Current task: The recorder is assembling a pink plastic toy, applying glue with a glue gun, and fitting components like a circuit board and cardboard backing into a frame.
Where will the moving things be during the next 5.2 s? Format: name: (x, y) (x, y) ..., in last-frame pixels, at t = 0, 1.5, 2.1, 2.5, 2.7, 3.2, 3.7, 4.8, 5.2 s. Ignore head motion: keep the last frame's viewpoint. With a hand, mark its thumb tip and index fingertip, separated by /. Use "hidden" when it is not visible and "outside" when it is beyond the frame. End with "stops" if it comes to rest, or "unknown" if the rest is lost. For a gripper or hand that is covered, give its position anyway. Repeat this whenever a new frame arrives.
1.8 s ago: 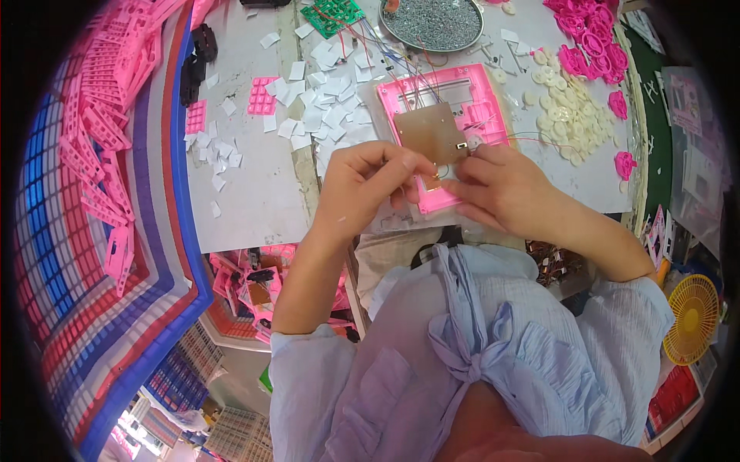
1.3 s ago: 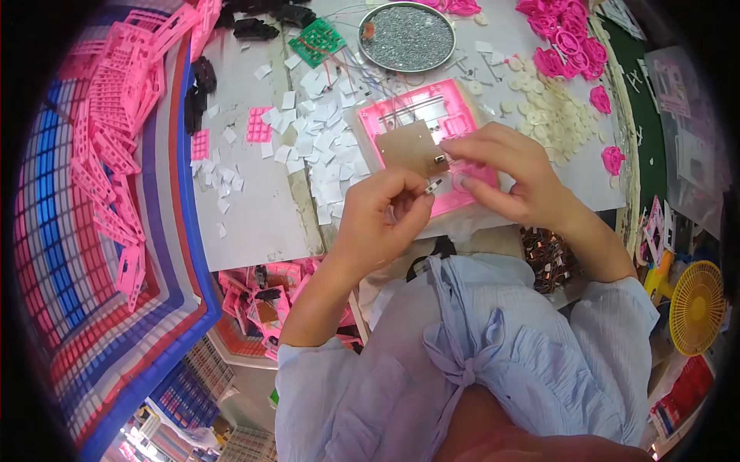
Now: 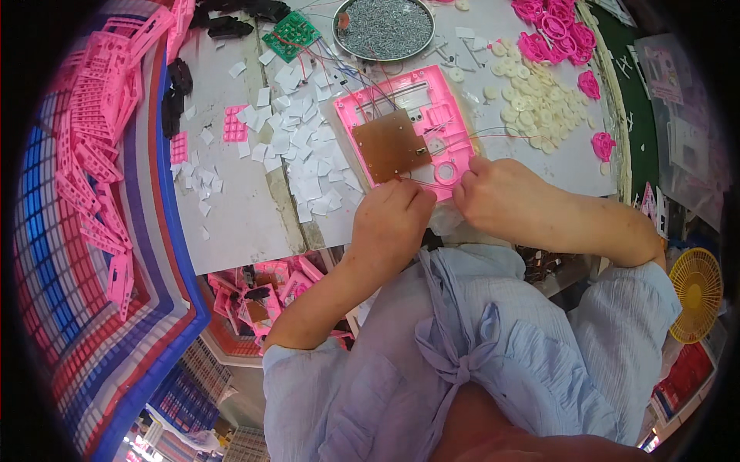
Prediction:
pink toy panel with brown circuit board: (407, 134) (408, 133) (422, 155) (417, 151) (416, 147) (416, 147) (411, 146) (409, 149) (414, 151)
left hand: (428, 209)/(428, 199) (427, 220)/(465, 189) (394, 134)/(386, 113) (373, 95)/(370, 83) (376, 96)/(375, 85) (382, 115)/(380, 95) (387, 109)/(384, 103) (400, 107)/(392, 102) (400, 107)/(394, 106)
right hand: (481, 207)/(479, 197) (496, 213)/(474, 186) (396, 95)/(409, 88) (393, 128)/(389, 119) (412, 156)/(396, 145) (421, 127)/(416, 118) (431, 141)/(430, 135) (437, 134)/(435, 125) (434, 130)/(429, 119)

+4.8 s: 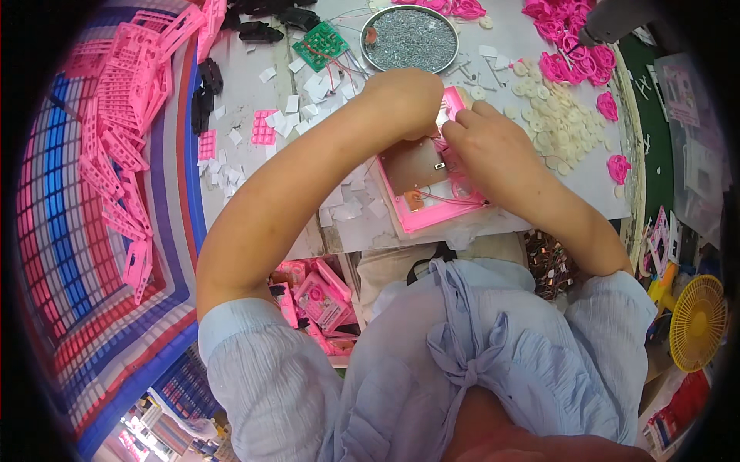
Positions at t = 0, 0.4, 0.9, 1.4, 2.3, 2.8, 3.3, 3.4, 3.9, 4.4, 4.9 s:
pink toy panel with brown circuit board: (430, 164) (428, 164) (429, 168) (430, 170) (418, 162) (418, 162) (428, 159) (428, 159) (432, 164) (415, 167) (415, 167)
left hand: (424, 123)/(417, 117) (424, 123)/(419, 121) (428, 124)/(418, 117) (429, 123)/(418, 117) (241, 102)/(237, 106) (315, 27)/(303, 35) (372, 76)/(348, 89) (384, 95)/(363, 103) (408, 132)/(401, 114) (404, 136)/(402, 131) (400, 145)/(397, 142)
right hand: (458, 152)/(456, 143) (455, 148)/(450, 137) (446, 139)/(448, 129) (461, 151)/(448, 141) (470, 153)/(453, 139) (465, 154)/(458, 142) (459, 159)/(452, 145) (459, 158)/(452, 144) (413, 131)/(417, 120) (434, 147)/(424, 125) (440, 149)/(405, 119)

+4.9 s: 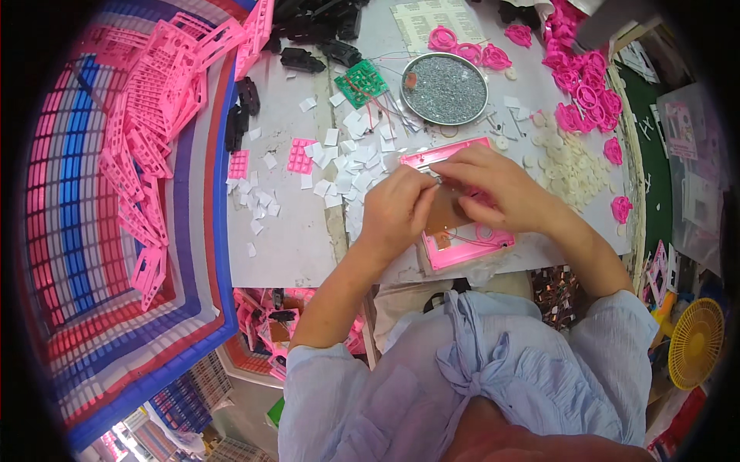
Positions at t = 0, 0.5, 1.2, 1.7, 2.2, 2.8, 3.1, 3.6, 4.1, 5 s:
black plastic roller mechanism: (341, 52) (339, 43) (451, 188) (456, 195) (456, 203) (442, 208) (440, 210) (435, 213) (455, 201) (464, 189)
gray electric screwdriver: (610, 20) (610, 20) (610, 20) (610, 20) (610, 20) hidden hidden hidden (651, 89) (631, 196)
left hand: (432, 188)/(431, 184) (434, 196)/(433, 191) (419, 189)/(417, 183) (432, 189)/(433, 180) (432, 198)/(438, 191) (437, 190)/(433, 186) (441, 190)/(433, 191) (439, 193)/(430, 192) (437, 87)/(428, 82) (457, 210)/(457, 204)
right hand: (469, 194)/(441, 165) (346, 49)/(344, 28) (478, 195)/(469, 160) (477, 210)/(459, 173) (475, 216)/(456, 186) (472, 213)/(456, 194) (472, 215)/(460, 194) (467, 225)/(467, 205) (669, 73)/(671, 68) (540, 220)/(531, 160)

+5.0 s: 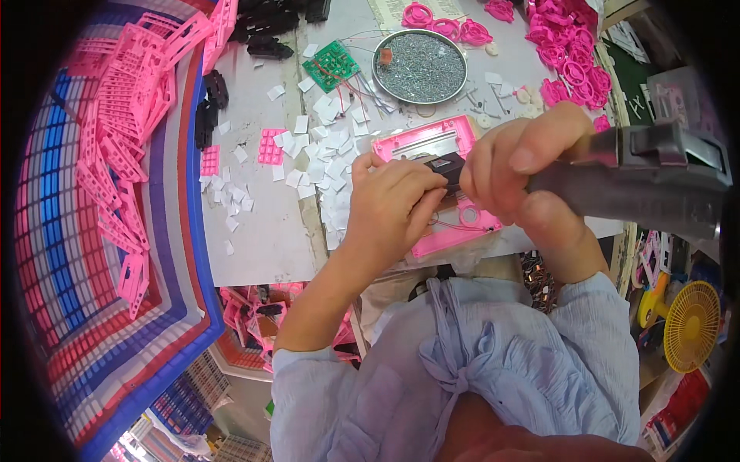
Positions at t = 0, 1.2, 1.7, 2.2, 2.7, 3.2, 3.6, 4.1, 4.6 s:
black plastic roller mechanism: (445, 170) (427, 183) (437, 179) (430, 142) (428, 140) (430, 138) (430, 138) (430, 138) (437, 138)
gray electric screwdriver: (630, 179) (575, 191) outside outside outside outside (517, 4) (637, 111) (563, 49)
left hand: (437, 193)/(436, 188) (433, 206)/(418, 181) (430, 201)/(408, 167) (429, 195)/(407, 149) (426, 189)/(408, 148) (407, 70)/(408, 73) (418, 68)/(411, 72) (453, 168)/(453, 161) (439, 154)/(430, 134)
right hand: (530, 208)/(518, 138) (425, 196)/(433, 179) (465, 189)/(438, 149) (448, 107)/(454, 88) (453, 146)/(442, 129) (485, 117)/(461, 86) (482, 40)/outside (528, 138)/(506, 75) (455, 81)/(459, 55)

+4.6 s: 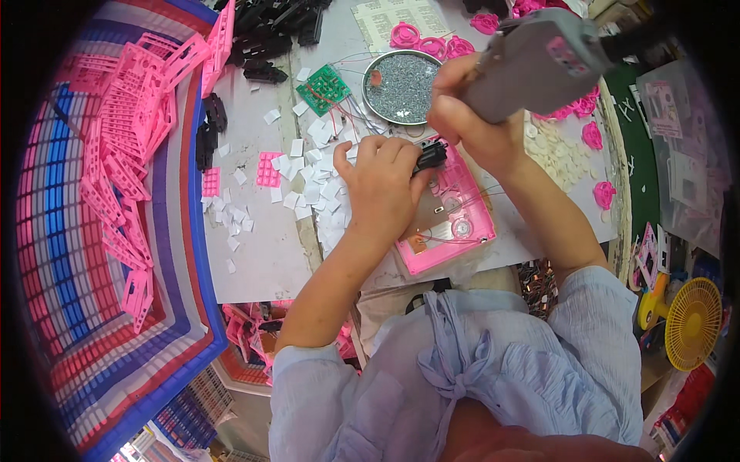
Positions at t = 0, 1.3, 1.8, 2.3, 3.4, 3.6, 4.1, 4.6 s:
pink toy panel with brown circuit board: (439, 208) (315, 345) hidden hidden hidden hidden hidden hidden
gray electric screwdriver: (532, 67) hidden (529, 5) stops
magenta round dial handle: (484, 23) (488, 33) (448, 200) (448, 205) stops
small pink button keypad: (210, 182) (210, 182) (210, 182) hidden (216, 183) (278, 190) (326, 180) (326, 180)
left hand: (427, 174)/(418, 155) (332, 339)/(323, 318) (453, 260)/(449, 217) (222, 126)/(204, 127) (223, 189)/(214, 184) (289, 196)/(284, 197) (197, 198)/(174, 189) (152, 172)/(129, 184)
right hand: (434, 105)/(437, 79) (498, 28)/(501, 28) (452, 193)/(459, 187) (455, 189)/(459, 181) (471, 194)/(467, 176) (485, 185)/(482, 168) (614, 110)/(611, 102) (625, 145)/(626, 138)

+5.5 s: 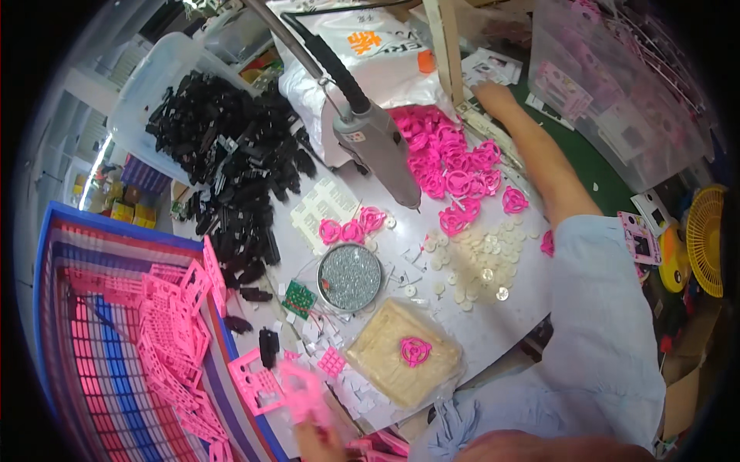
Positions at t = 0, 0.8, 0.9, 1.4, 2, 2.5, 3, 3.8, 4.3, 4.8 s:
pink frame panel with cutouts: (305, 395) (316, 393) (322, 396) (343, 403) (339, 405) (323, 370) (337, 373) (354, 367) (358, 369) (360, 372)
printed cartoon cardboard faceplate: hidden (540, 60) (533, 78) (428, 369) (353, 423) (366, 420) (345, 388) (361, 387) (364, 390) (366, 392)
left hand: (331, 427)/(311, 412) (303, 400)/(285, 388) (301, 412)/(284, 399) (333, 400)/(315, 368) (319, 401)/(317, 385) (317, 407)/(308, 383) (331, 402)/(312, 385) (375, 405)/(307, 392) (386, 401)/(320, 389) (387, 403)/(324, 390)
right hand: (484, 101)/(475, 92) (553, 63)/(550, 58) (553, 92)/(550, 84) (448, 347)/(423, 337) (370, 401)/(355, 396) (391, 403)/(376, 401) (362, 373)/(345, 345) (371, 351)/(356, 354) (369, 372)/(355, 365) (370, 376)/(360, 371)

